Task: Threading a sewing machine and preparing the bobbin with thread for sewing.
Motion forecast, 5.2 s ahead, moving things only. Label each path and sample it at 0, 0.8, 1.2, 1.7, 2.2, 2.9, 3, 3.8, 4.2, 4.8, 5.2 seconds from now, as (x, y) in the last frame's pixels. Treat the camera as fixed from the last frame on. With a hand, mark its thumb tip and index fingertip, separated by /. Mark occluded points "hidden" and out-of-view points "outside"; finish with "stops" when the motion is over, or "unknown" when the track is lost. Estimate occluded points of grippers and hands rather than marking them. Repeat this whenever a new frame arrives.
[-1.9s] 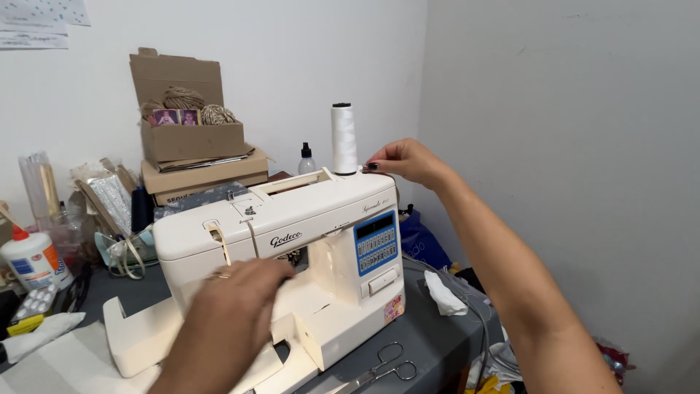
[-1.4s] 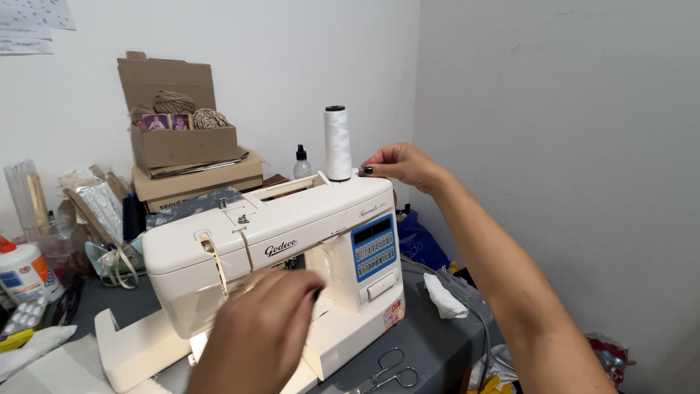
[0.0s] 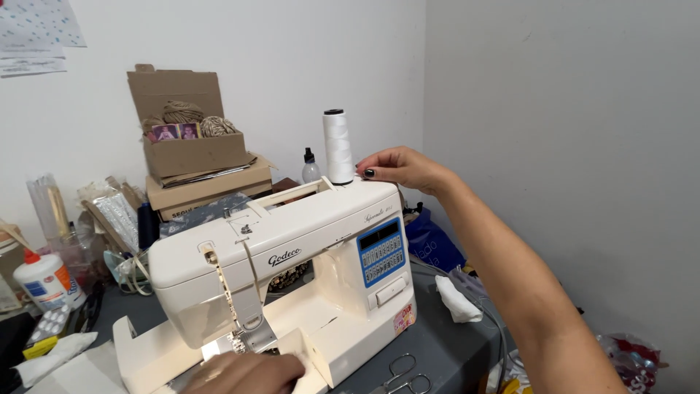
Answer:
strand of white sewing thread: (328, 274) (321, 256) (311, 258) (312, 256) (299, 243) (287, 243) (285, 243) (279, 233) (274, 229) (286, 224) (291, 220)
left hand: (297, 380)/(309, 374) (299, 328)/(313, 315) (292, 328)/(301, 319) (280, 319)/(292, 306) (257, 311)/(270, 294) (240, 309)/(254, 291) (237, 308)/(252, 291) (224, 290)/(242, 270) (219, 284)/(233, 260) (239, 277)/(249, 257) (246, 270)/(256, 249)
right hand: (367, 171)/(357, 173) (362, 164)/(363, 168) (365, 167)/(361, 160) (362, 165)/(362, 160) (359, 167)/(363, 157) (363, 166)/(363, 161) (363, 166)/(363, 162) (369, 168)/(362, 167) stops

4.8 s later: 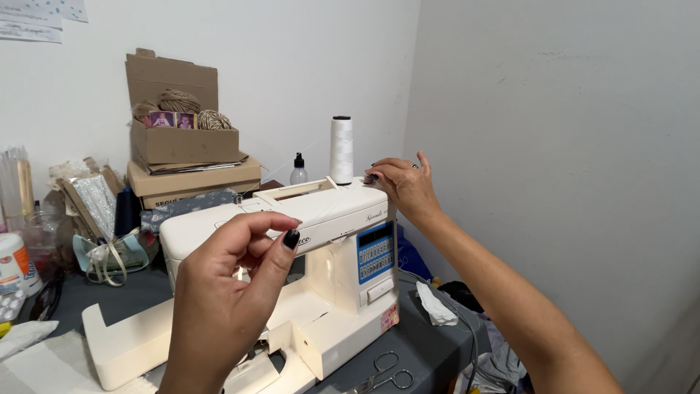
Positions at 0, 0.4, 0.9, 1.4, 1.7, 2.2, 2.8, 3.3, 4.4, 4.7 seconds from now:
left hand: (285, 245)/(293, 229) (285, 242)/(293, 225) (287, 241)/(295, 228) (288, 244)/(296, 228) (288, 243)/(296, 228) (302, 245)/(302, 231) (308, 250)/(311, 229) (304, 247)/(307, 225) (309, 250)/(317, 230) (324, 264)/(336, 245)

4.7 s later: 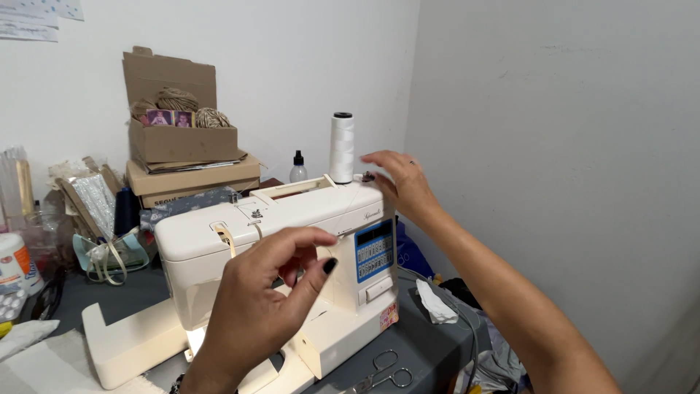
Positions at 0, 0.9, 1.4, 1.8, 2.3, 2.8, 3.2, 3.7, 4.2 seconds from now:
small metal bobbin with red thread: (367, 177) (367, 177) (367, 177) (372, 159) (446, 62) hidden hidden hidden hidden
left hand: (321, 264)/(333, 244) (374, 292)/(375, 310) (376, 265)/(386, 250) (337, 278)/(357, 273) (315, 253)/(335, 247) (292, 302)/(313, 291) (283, 313)/(302, 306) (297, 282)/(296, 270) (407, 187)/(409, 202)
right hand: (370, 177)/(360, 166) outside/(451, 381) (408, 245)/(389, 234) (370, 156)/(368, 161) (460, 47)/(449, 40) (370, 163)/(371, 168) (395, 127)/(389, 132) (370, 44)/(379, 53) (662, 23)/(666, 45)

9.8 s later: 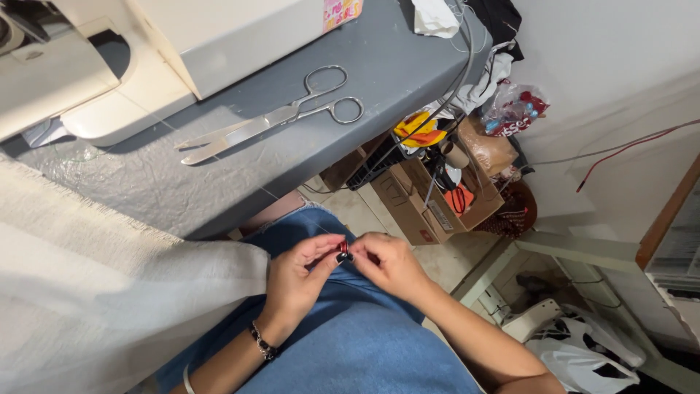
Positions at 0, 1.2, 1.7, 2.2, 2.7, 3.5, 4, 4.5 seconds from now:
small metal bobbin with red thread: (343, 248) (354, 260) (344, 261) (340, 255) (344, 260) stops
left hand: (338, 256)/(341, 238) (344, 267)/(348, 252) (340, 270)/(346, 247) (338, 267)/(340, 246) (342, 271)/(344, 248) (338, 270)/(319, 262) stops
right hand: (351, 254)/(351, 255) (357, 258)/(368, 265) (351, 264)/(355, 268) (357, 269)/(352, 265) (351, 246)/(350, 246) (352, 260)/(353, 262) (350, 251)/(351, 252) (352, 248)/(353, 248)

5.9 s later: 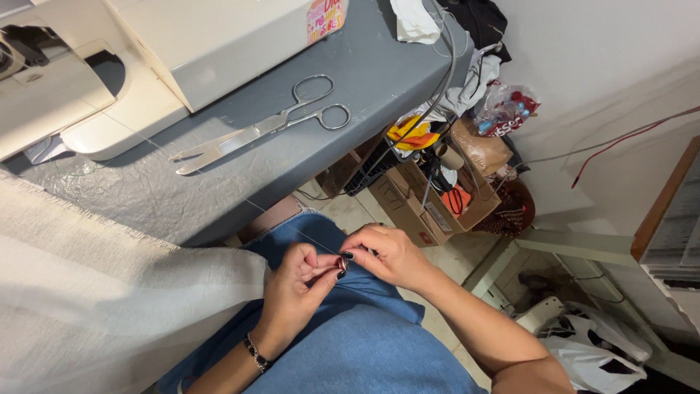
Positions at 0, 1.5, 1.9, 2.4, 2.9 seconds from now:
right hand: (349, 253)/(344, 250) (347, 266)/(345, 264) (343, 262)/(340, 260) (348, 272)/(346, 269) (341, 259)/(340, 258)

